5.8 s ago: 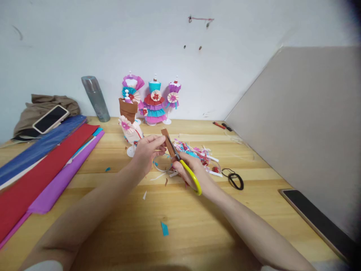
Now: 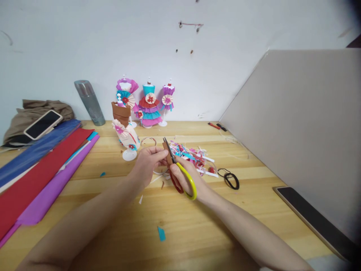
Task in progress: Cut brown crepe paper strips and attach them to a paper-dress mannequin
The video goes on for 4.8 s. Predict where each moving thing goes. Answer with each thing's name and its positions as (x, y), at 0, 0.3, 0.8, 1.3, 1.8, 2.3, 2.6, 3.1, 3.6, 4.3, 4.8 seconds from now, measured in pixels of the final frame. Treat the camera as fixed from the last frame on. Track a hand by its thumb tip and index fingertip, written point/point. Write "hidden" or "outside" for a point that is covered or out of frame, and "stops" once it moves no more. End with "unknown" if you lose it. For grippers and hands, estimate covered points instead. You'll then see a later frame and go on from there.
scissors with red and yellow handles: (176, 166) (178, 163) (182, 159) (188, 157) (197, 150) (197, 148) (189, 154) (182, 159) (181, 161) (176, 168) (174, 171)
brown crepe paper strip: (168, 154) (166, 153) (163, 148) (172, 152) (182, 158) (175, 157) (171, 152) (168, 152) (167, 153) (163, 150) (162, 151)
left hand: (172, 152)/(169, 156) (169, 148)/(166, 154) (165, 143)/(162, 147) (173, 170)/(177, 170) (171, 159)/(175, 156) (180, 160)/(172, 166) (175, 154)/(171, 159) (170, 149)/(166, 152) (169, 147)/(163, 149) (163, 141)/(161, 143) (163, 142)/(160, 144)
right hand: (167, 166)/(170, 171) (170, 161)/(172, 167) (168, 163)/(173, 158) (177, 155)/(178, 154) (182, 153)/(187, 146) (183, 149)/(187, 143) (176, 156)/(179, 149) (167, 168)/(173, 156) (167, 168)/(171, 157) (166, 170)/(168, 169) (164, 171)/(167, 171)

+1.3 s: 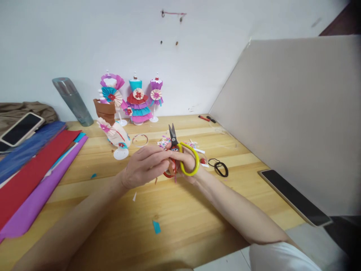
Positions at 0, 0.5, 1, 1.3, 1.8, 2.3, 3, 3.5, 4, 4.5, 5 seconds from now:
scissors with red and yellow handles: (177, 151) (185, 143) (185, 142) (177, 147) (172, 154) (171, 155) (166, 163) stops
brown crepe paper strip: (161, 148) (171, 152) (164, 152) (160, 147) (157, 148) (156, 149) (152, 146) stops
left hand: (164, 165)/(167, 164) (161, 154)/(165, 151) (169, 155)/(162, 161) (164, 149)/(161, 155) (158, 144)/(155, 148) (157, 143)/(152, 145) (151, 137)/(150, 139) stops
right hand: (166, 150)/(167, 149) (171, 147)/(176, 140) (171, 143)/(175, 138) (164, 151)/(169, 144) (158, 163)/(163, 151) (157, 164)/(161, 153) (156, 166)/(159, 165) (154, 167)/(158, 167) (152, 168)/(159, 168) stops

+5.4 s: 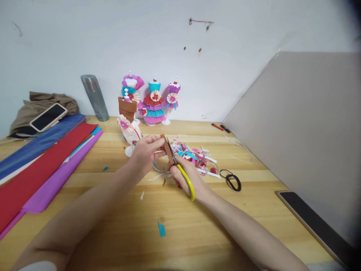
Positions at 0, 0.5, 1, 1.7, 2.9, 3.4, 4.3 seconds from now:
scissors with red and yellow handles: (177, 167) (178, 167) (179, 166) (178, 166) (151, 206) stops
brown crepe paper strip: (167, 149) (169, 151) (169, 151) (169, 151) (134, 161) (132, 168) (138, 164)
left hand: (169, 139)/(165, 141) (172, 143)/(167, 145) (174, 144)/(167, 146) (172, 143)/(169, 146) (137, 148)/(133, 152) (136, 157)/(131, 158) (140, 158)/(136, 158)
right hand: (167, 167)/(172, 172) (167, 168)/(173, 170) (168, 166)/(172, 170) (167, 163)/(173, 170) (149, 177)/(149, 180) (130, 159)/(140, 161) (133, 174)/(142, 173)

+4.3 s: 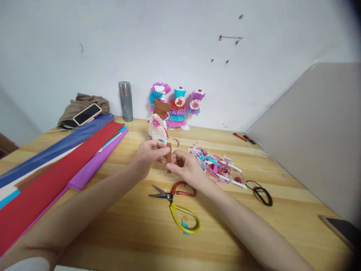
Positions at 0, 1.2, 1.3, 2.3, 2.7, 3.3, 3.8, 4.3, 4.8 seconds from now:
brown crepe paper strip: (169, 157) (166, 154) (164, 150) (153, 149) (155, 137) (162, 146) (163, 150) (158, 159) (166, 176)
left hand: (174, 150)/(168, 151) (172, 144)/(165, 148) (168, 138)/(163, 143) (147, 122)/(143, 130) (134, 122)/(137, 124) (158, 152)/(157, 154) (155, 157)/(151, 160) (161, 163)/(154, 167) (166, 183)/(158, 183)
right hand: (164, 165)/(171, 166) (164, 162)/(166, 164) (163, 156)/(165, 157) (170, 139)/(166, 140) (175, 135)/(176, 136) (167, 137)/(169, 140) (171, 137)/(173, 138) (174, 128)/(176, 130) (170, 95)/(170, 98)

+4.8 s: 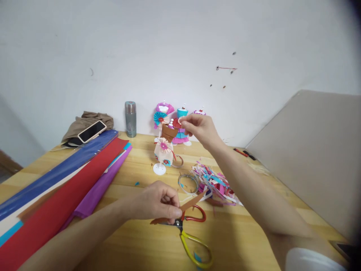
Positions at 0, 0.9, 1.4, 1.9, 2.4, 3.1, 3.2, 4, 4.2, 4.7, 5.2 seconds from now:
brown crepe paper strip: (182, 209) (184, 218) (163, 188) (167, 192) (173, 203) (181, 217) (182, 220) outside (181, 235) (170, 227) (179, 209)
mannequin in short purple paper dress: (199, 115) (199, 115) (199, 115) (199, 115) (199, 115) (203, 125) (209, 125) (184, 177) (176, 174) (173, 170) (172, 168)
left hand: (183, 218)/(174, 216) (182, 228)/(173, 226) (168, 193)/(157, 194) (169, 198)/(158, 199) (173, 209)/(164, 208) (175, 227)/(168, 223) (176, 230)/(169, 226) outside (169, 235)/(157, 246) (155, 218)/(151, 229) (164, 207)/(158, 216)
right hand: (179, 124)/(179, 125) (171, 121)/(170, 126) (165, 121)/(171, 129) (172, 196)/(162, 178) (191, 131)/(191, 134) (211, 107)/(210, 110) (216, 106)/(216, 109) (187, 154)/(188, 156) (178, 153)/(179, 157) (173, 145)/(172, 150) (205, 163)/(182, 144)

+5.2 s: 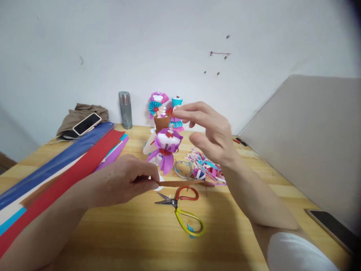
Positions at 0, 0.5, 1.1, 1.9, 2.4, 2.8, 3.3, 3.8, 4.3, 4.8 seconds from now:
brown crepe paper strip: (170, 184) (175, 178) (181, 113) (180, 136) (181, 145) (181, 144) (178, 135) (174, 124) (171, 177) (165, 155)
left hand: (156, 182)/(152, 191) (167, 181)/(166, 182) (168, 110)/(163, 118) (161, 136)/(156, 140) (161, 141)/(158, 142) (164, 142)/(159, 140) (162, 146)/(159, 144) (162, 122)/(158, 126) (153, 177)/(151, 183) (158, 156)/(152, 161)
right hand: (190, 136)/(171, 123) (188, 175)/(185, 183) (194, 118)/(196, 124) (181, 136)/(177, 137) (182, 145)/(178, 139) (184, 148)/(179, 142) (180, 152)/(175, 152) (192, 125)/(189, 129) (194, 173)/(193, 183) (173, 161)/(174, 167)

